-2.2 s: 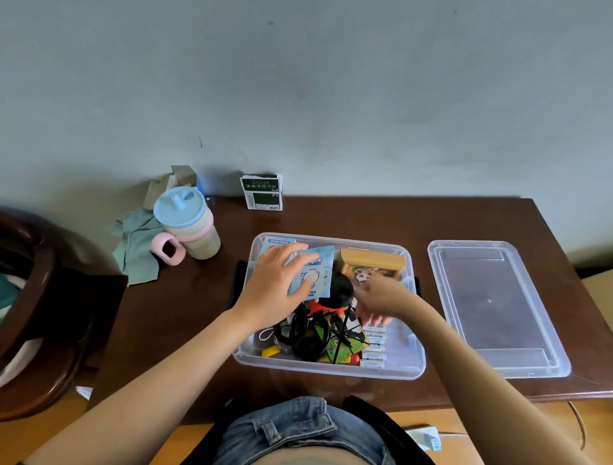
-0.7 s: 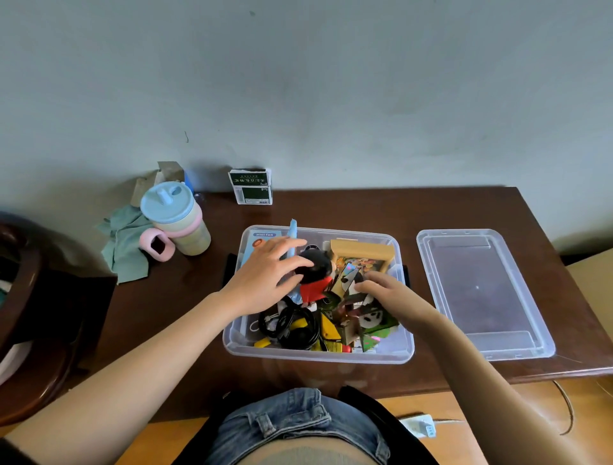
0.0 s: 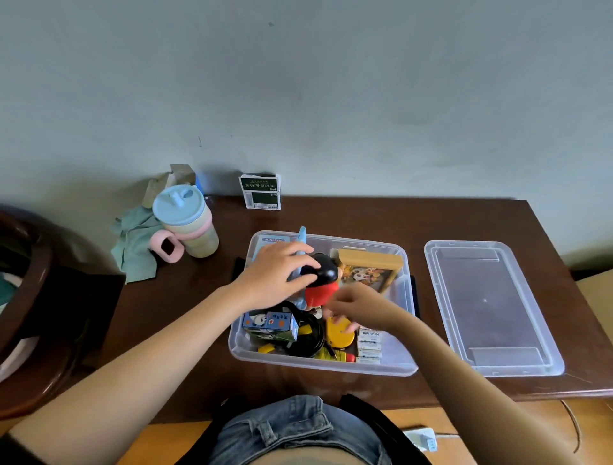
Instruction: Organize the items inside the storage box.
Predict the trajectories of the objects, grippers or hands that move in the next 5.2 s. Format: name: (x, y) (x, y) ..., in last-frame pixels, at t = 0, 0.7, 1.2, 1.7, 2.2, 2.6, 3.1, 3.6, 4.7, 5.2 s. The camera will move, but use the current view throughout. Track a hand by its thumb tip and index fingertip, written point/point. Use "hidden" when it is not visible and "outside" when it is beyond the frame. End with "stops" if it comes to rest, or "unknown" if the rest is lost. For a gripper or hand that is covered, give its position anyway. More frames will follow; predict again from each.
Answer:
cartoon boy figurine in red shirt: (321, 281) (323, 280) (330, 286) (331, 286) (330, 286) (339, 284) stops
wooden picture frame: (368, 269) (368, 269) (368, 269) (364, 260) (375, 296) (356, 318) (358, 332) (374, 325) (378, 334) (370, 334)
light blue wipes packet: (301, 242) (304, 238) (314, 238) (311, 237) (310, 243) (313, 254) (324, 288) stops
bundle of coiled black cable, charger and tape: (305, 335) (305, 335) (305, 335) (305, 335) (305, 335) (305, 335) (305, 335) (320, 343) (337, 343) (311, 341)
yellow glue bottle with red cap: (338, 356) (339, 322) (339, 297) (349, 304) stops
left hand: (313, 273)/(318, 264) (312, 282)/(324, 265) (325, 298)/(332, 285) (324, 288)/(330, 285) (320, 289)/(327, 283) (318, 301)/(351, 293) (305, 337)/(307, 334) (318, 353)/(323, 345) (307, 338)/(314, 329) (295, 331)/(304, 322)
right hand: (325, 305)/(323, 316) (334, 333)/(344, 348) (349, 300)/(361, 312) (377, 263)/(377, 252) (382, 305)/(391, 288) (362, 326)/(366, 312) (374, 333)/(355, 319) (391, 329)/(380, 316) (383, 334)/(372, 319) (373, 337)/(370, 321)

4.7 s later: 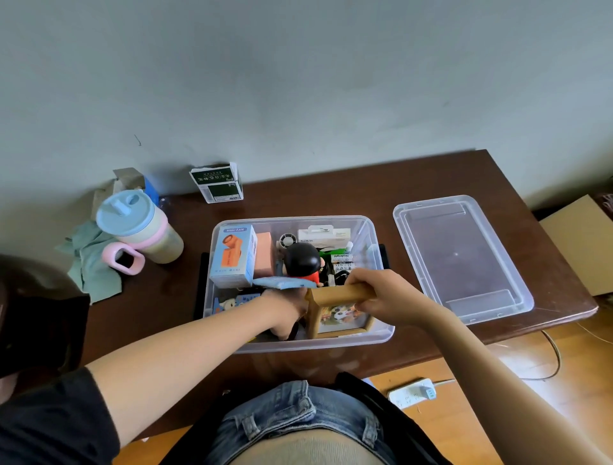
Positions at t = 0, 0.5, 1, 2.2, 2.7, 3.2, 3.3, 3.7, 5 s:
clear plastic storage box: (296, 285) (296, 285) (296, 285) (296, 285) (296, 285) (296, 285) (291, 274) (299, 292) (307, 292)
wooden picture frame: (340, 311) (333, 311) (330, 308) (303, 306) (300, 309) (317, 329) stops
black cable with white tie: (335, 274) (335, 274) (335, 274) (335, 274) (335, 274) (335, 274) (335, 274) (335, 274) (332, 260)
bundle of coiled black cable, charger and tape: (287, 332) (272, 330) hidden (257, 302) (261, 305) hidden hidden hidden (290, 326)
left hand: (287, 324)/(294, 313) (275, 319)/(283, 307) (274, 321)/(275, 321) (279, 282)/(296, 281) (280, 277)/(304, 280) (292, 298)/(301, 304) (291, 301)/(300, 306) (297, 322)/(306, 327) (304, 280)/(300, 257)
right hand: (359, 306)/(345, 294) (349, 311)/(344, 295) (346, 307)/(344, 293) (330, 311)/(333, 295) (320, 317)/(310, 300) (365, 276)/(373, 252) (367, 288)/(380, 254) (378, 290)/(382, 250) (338, 278)/(349, 277)

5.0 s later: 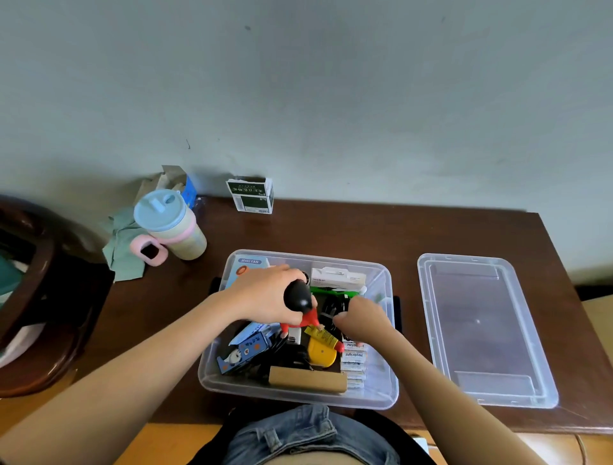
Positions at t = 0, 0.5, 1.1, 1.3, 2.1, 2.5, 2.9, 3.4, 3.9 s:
cartoon boy figurine in red shirt: (302, 306) (293, 281) (289, 272) (289, 272) (276, 255) (239, 247) (242, 252) (252, 259) (266, 316)
blue Q88 product box: (247, 268) (247, 268) (247, 268) (247, 268) (247, 268) (236, 298) (241, 307) (334, 290) (336, 293)
black cable with white tie: (334, 307) (328, 306) (318, 307) (318, 304) (351, 369) stops
left hand: (304, 316)/(307, 291) (289, 264)/(289, 263) (285, 254)/(281, 256) (286, 254)/(282, 254) (261, 233)/(266, 238) (215, 235)/(227, 229) (217, 245)/(230, 241) (229, 234)/(254, 235) (273, 302)/(287, 291)
right hand: (342, 319)/(353, 322) (340, 311)/(345, 295) (320, 310)/(328, 313) (314, 312)/(326, 314) (318, 318)/(318, 322) (236, 286)/(259, 263) (246, 278)/(263, 264) (336, 294)/(346, 275) (335, 305)/(340, 277)

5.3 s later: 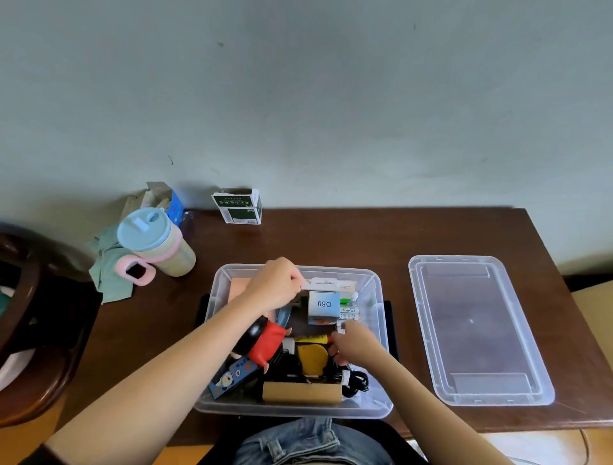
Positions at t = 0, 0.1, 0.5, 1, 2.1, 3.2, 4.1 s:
small white gadget with round black top: (287, 290) (287, 290) (287, 290) (294, 292) (317, 314) (287, 306) (269, 269)
left hand: (292, 281)/(295, 295) (273, 273)/(286, 278) (268, 288)/(281, 286) (286, 297)/(291, 284) (315, 322)/(308, 319) (290, 315)/(299, 302) (279, 271)/(271, 270)
right hand: (336, 334)/(335, 342) (333, 339)/(335, 348) (333, 343)/(325, 339) (338, 337)/(325, 325) (333, 343)/(325, 337) (313, 335)/(318, 328) (284, 314)/(279, 323)

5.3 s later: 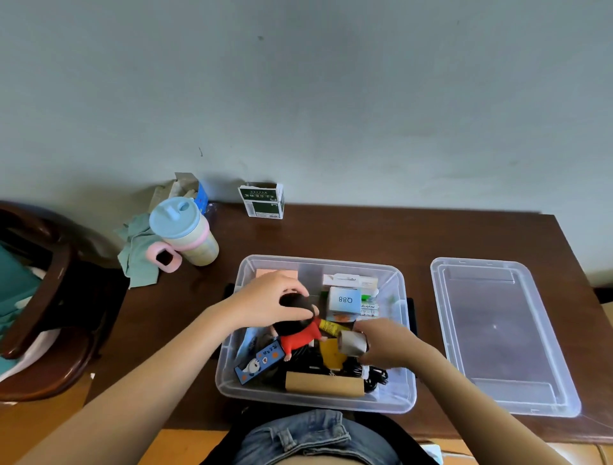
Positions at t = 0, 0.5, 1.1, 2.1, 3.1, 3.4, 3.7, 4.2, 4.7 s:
cartoon boy figurine in red shirt: (297, 324) (301, 303) (355, 328) (361, 335) (361, 335) (361, 335) (361, 335) (361, 335) hidden
panda puzzle cube: (260, 362) (260, 362) (260, 362) (253, 357) (356, 296) (355, 308) stops
light blue wipes packet: (250, 342) (250, 342) (250, 342) (252, 338) (324, 312) (306, 321) stops
bundle of coiled black cable, charger and tape: (300, 362) (300, 362) (300, 362) (300, 362) (300, 362) (300, 362) (258, 352) (261, 356) (298, 316)
small white roll: (352, 342) (348, 355) stops
left hand: (313, 312)/(313, 296) (306, 303)/(302, 277) (338, 327)/(353, 313) (260, 345)/(277, 320) (331, 279)/(328, 271) (260, 290)/(271, 286) (252, 297)/(263, 296) (252, 298)/(263, 300) (255, 294)/(269, 296)
right hand: (360, 353)/(354, 337) (310, 343)/(308, 300) (360, 293)/(351, 282) (272, 297)/(277, 271) (349, 300)/(359, 274) (284, 338)/(277, 332) (269, 379)/(273, 357) (270, 366)/(268, 350) (304, 318)/(300, 304)

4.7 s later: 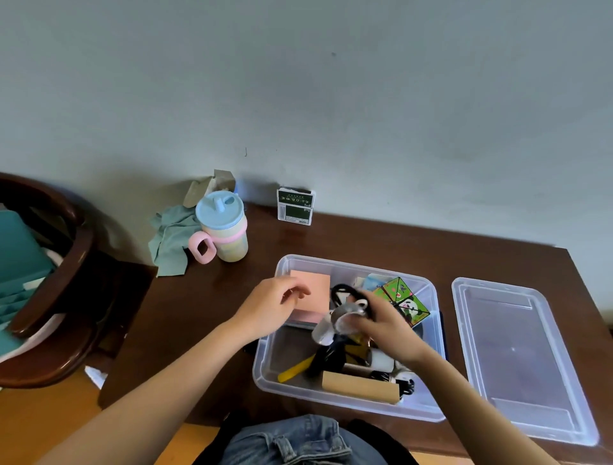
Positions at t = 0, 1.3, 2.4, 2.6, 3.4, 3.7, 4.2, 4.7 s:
pink box with clear cover: (310, 295) (310, 295) (310, 295) (310, 295) (300, 295) (298, 300) (311, 285) (331, 286)
bundle of coiled black cable, charger and tape: (343, 314) (420, 351) (424, 379) stops
yellow utility knife: (296, 369) (332, 347) (360, 365) stops
left hand: (296, 291)/(310, 294) (320, 347)/(310, 343) (346, 345)/(354, 335) (330, 327)/(339, 323) (276, 297)/(286, 277) (277, 301)/(285, 277) (263, 280)/(274, 271) (322, 262)/(325, 260)
right hand: (346, 317)/(341, 305) (409, 342)/(415, 335) (415, 349)/(424, 317) (405, 316)/(404, 311) (304, 311)/(315, 271) (311, 315)/(316, 273) (311, 307)/(322, 257) (318, 321)/(357, 268)

